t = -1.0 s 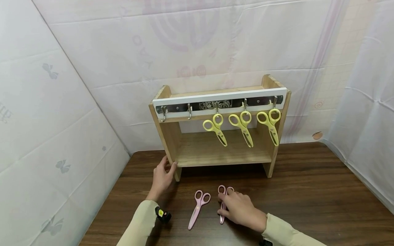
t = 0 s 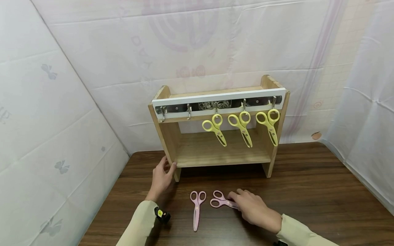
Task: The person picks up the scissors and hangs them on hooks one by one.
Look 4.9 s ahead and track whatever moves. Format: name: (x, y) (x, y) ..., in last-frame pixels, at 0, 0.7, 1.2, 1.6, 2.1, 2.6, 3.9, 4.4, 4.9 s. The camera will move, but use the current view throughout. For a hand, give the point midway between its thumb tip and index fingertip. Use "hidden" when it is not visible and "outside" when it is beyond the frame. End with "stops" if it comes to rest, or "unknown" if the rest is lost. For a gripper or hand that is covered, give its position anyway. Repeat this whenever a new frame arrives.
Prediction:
pink scissors: (226, 202) (225, 202) (225, 202) (225, 198) (218, 179) (204, 164) (194, 134) stops
right hand: (228, 205) (232, 209) (232, 209) (232, 202) (224, 182) (211, 164) (196, 147) (194, 147) (193, 145)

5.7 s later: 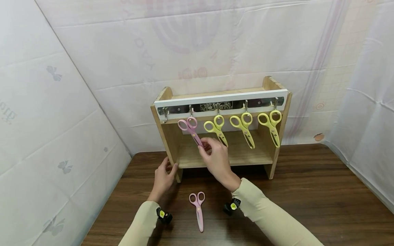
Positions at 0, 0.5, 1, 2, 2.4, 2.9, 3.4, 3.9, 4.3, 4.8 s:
right hand: (194, 144) (194, 144) (194, 145) (191, 195) (189, 209) (190, 214) (191, 215) (195, 213) (204, 214) (204, 214)

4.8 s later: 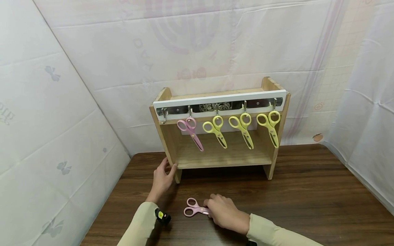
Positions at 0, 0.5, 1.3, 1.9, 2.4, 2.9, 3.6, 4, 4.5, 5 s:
pink scissors: (201, 210) (202, 209) (199, 187) (179, 154) (171, 139) (169, 137) stops
right hand: (203, 214) (204, 213) (202, 190) (180, 160) (170, 149) (168, 146) (169, 149) stops

